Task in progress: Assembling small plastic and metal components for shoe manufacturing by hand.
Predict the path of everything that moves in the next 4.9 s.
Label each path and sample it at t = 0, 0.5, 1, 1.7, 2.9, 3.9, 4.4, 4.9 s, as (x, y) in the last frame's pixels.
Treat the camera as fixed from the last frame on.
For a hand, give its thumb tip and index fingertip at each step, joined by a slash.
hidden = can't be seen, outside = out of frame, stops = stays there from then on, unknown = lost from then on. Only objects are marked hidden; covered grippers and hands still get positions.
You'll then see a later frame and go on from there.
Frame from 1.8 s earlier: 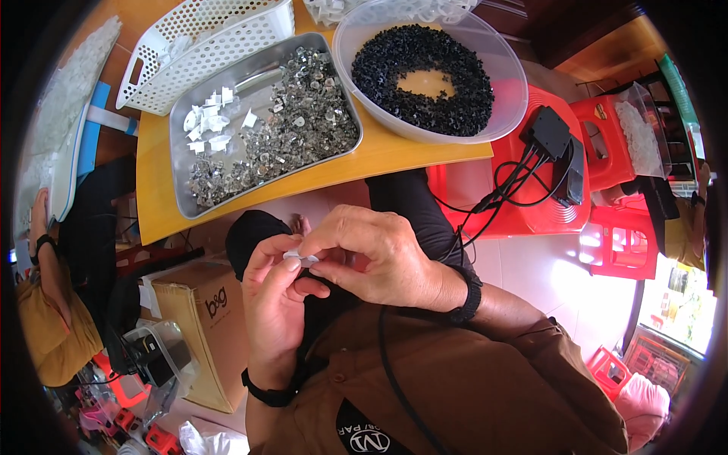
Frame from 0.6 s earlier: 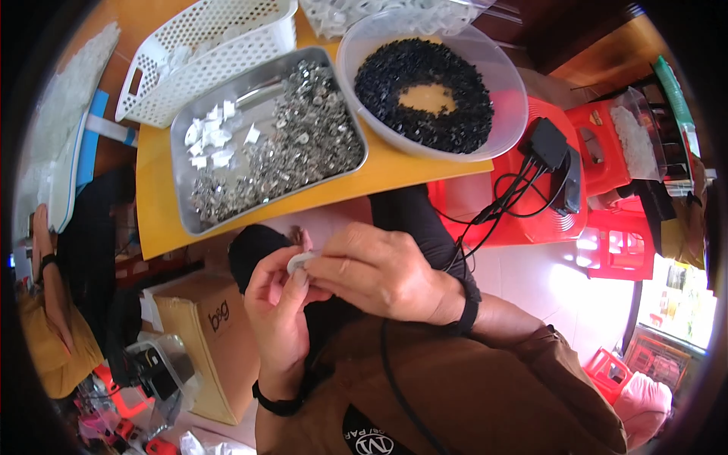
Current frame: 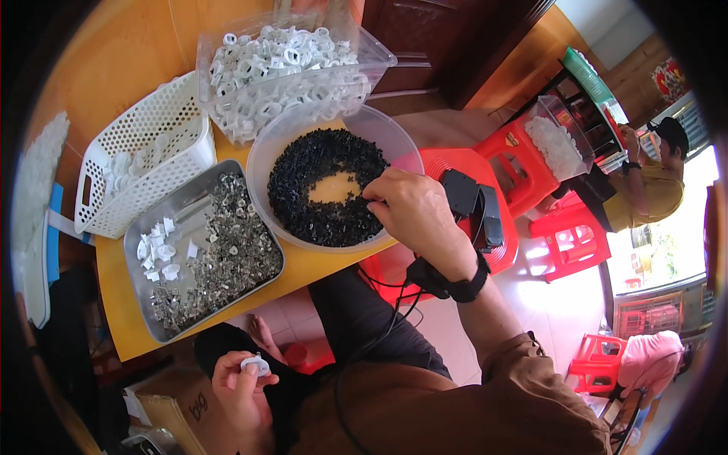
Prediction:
white round plastic housing: (256, 366) (257, 356) (262, 359) (283, 364) (273, 367) (276, 362) (277, 361) (282, 364)
left hand: (248, 366)/(244, 353) (256, 366)/(246, 346) (255, 364)/(243, 340) (276, 363)/(273, 345) (272, 362)/(269, 351) (273, 369)/(263, 345) (287, 372)/(270, 354) (291, 372)/(276, 356)
right hand: (377, 203)/(372, 195) (336, 210)/(332, 207) (342, 214)/(334, 201) (288, 359)/(278, 351) (291, 366)/(281, 357) (291, 356)/(289, 344) (296, 354)/(290, 347) (296, 352)/(293, 352)

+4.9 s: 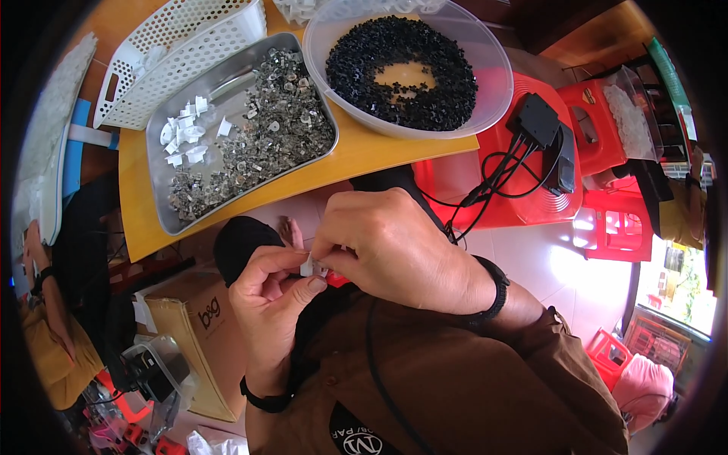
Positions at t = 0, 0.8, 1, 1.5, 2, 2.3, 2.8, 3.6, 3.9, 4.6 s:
white round plastic housing: (312, 267) (301, 248) (303, 246) (302, 252) (306, 257) (305, 253) (303, 259) (306, 253) (314, 253) (304, 247)
left hand: (320, 279)/(306, 257) (299, 263)/(287, 247) (297, 257)/(289, 247) (300, 264)/(286, 255) (304, 270)/(288, 266) (299, 264)/(282, 256) (298, 270)/(281, 262) (306, 268)/(286, 252) (315, 270)/(297, 256) (298, 261)/(281, 251)
right hand: (332, 255)/(328, 253) (322, 250)/(315, 231) (323, 247)/(317, 233) (322, 254)/(318, 243) (322, 256)/(317, 247) (322, 254)/(314, 244) (319, 262)/(313, 252) (317, 263)/(306, 240) (320, 262)/(314, 245) (318, 251)/(314, 231)

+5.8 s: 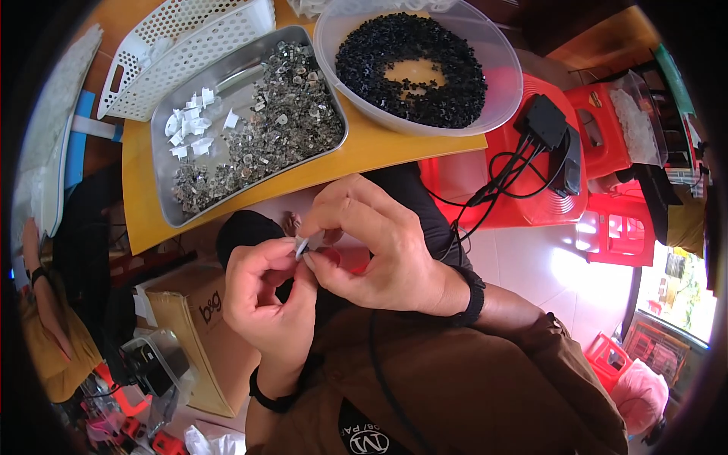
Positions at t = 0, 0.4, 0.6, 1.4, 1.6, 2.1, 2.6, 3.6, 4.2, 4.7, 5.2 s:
white round plastic housing: (301, 247) (314, 251) (319, 244) (311, 250) (310, 248) (307, 246) (301, 244) (295, 251) (292, 249) (289, 237) (337, 25)
small black plastic insert: hidden hidden hidden hidden hidden hidden hidden hidden (292, 252) (288, 235) hidden
left hand: (309, 258)/(290, 244) (318, 259)/(305, 248) (320, 258)/(309, 247) (310, 259)/(290, 251) (312, 256)/(293, 250) (302, 256)/(288, 246) (307, 257)/(278, 238) (296, 270)/(267, 256) (285, 257)/(259, 241) (276, 264)/(253, 236) (314, 307)/(206, 233)
right hand: (322, 253)/(312, 229) (326, 250)/(325, 231) (326, 245)/(327, 227) (322, 253)/(323, 240) (322, 252)/(325, 240) (321, 251)/(322, 238) (324, 249)/(321, 239) (315, 263)/(317, 257) (303, 256)/(309, 240) (305, 236)/(303, 218) (358, 12)/(353, 9)

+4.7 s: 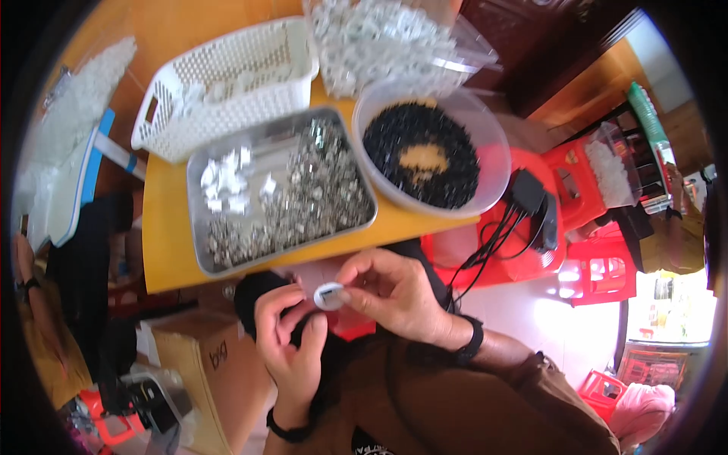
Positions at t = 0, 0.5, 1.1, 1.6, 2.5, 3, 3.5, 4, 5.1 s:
white round plastic housing: (330, 296) (381, 126) hidden hidden hidden hidden hidden hidden hidden
white round plastic housing: (268, 185) (268, 185) (271, 219) (276, 255) (281, 317) (275, 312) (293, 311) (320, 314) (324, 303)
small silver metal clip: hidden hidden hidden hidden hidden hidden (313, 284) (331, 306) (333, 297)
left hand: (319, 317)/(297, 293) (351, 352)/(257, 286) (300, 326)/(226, 298) (264, 326)/(227, 294) (263, 319)/(272, 312) (265, 319)/(270, 313) (276, 313)/(289, 310) (298, 311)/(302, 300) (321, 311)/(318, 293)
right hand: (344, 295)/(342, 280) (398, 117)/(392, 113) (287, 188)/(268, 181) (292, 262)/(291, 250) (330, 203)/(317, 196) (325, 206)/(322, 202) (325, 284)/(321, 279) (338, 307)/(331, 301) (340, 298)/(338, 294)

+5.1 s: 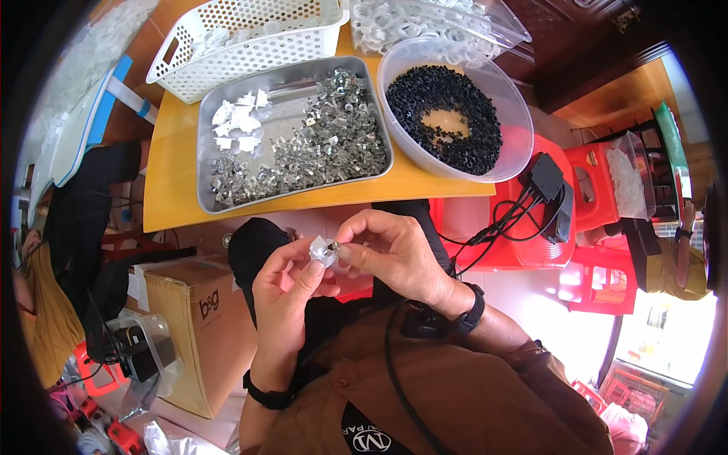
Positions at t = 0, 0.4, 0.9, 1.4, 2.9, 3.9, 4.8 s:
white round plastic housing: (323, 253) (320, 257) (317, 275) (318, 276) (326, 266) (321, 261) (327, 262)
left hand: (318, 260)/(318, 241) (300, 251)/(317, 233) (283, 246)/(322, 263) (292, 249)/(313, 260) (304, 260)/(319, 249) (304, 261)/(309, 244) (315, 268)/(319, 248)
right hand: (341, 248)/(340, 244) (341, 254)/(340, 247) (345, 272)/(340, 261) (348, 273)/(341, 258) (363, 268)/(351, 247) (344, 275)/(346, 263) (348, 275)/(352, 269)

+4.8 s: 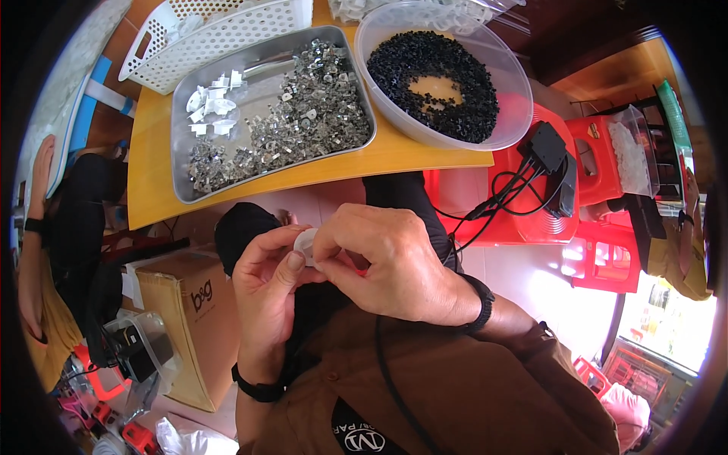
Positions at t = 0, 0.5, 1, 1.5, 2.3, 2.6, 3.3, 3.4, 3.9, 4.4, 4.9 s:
white round plastic housing: (307, 246) (301, 247) (303, 247) (310, 253) (309, 247) (303, 249) (309, 245) (306, 244) (303, 243) (332, 252) (325, 243)
left hand: (296, 253)/(299, 231) (291, 250)/(303, 231) (288, 255)/(293, 224) (298, 256)/(302, 234) (297, 251)/(299, 225) (297, 252)/(291, 229) (307, 257)/(301, 233) (306, 257)/(298, 232) (306, 261)/(297, 232) (338, 267)/(332, 239) (331, 250)/(322, 225)
right hand: (330, 260)/(333, 253) (317, 266)/(315, 250) (322, 258)/(315, 246) (328, 255)/(332, 244) (325, 255)/(321, 240) (326, 252)/(319, 240) (336, 256)/(324, 239) (335, 257)/(325, 238) (331, 260)/(319, 243) (363, 263)/(342, 251) (352, 254)/(334, 234)

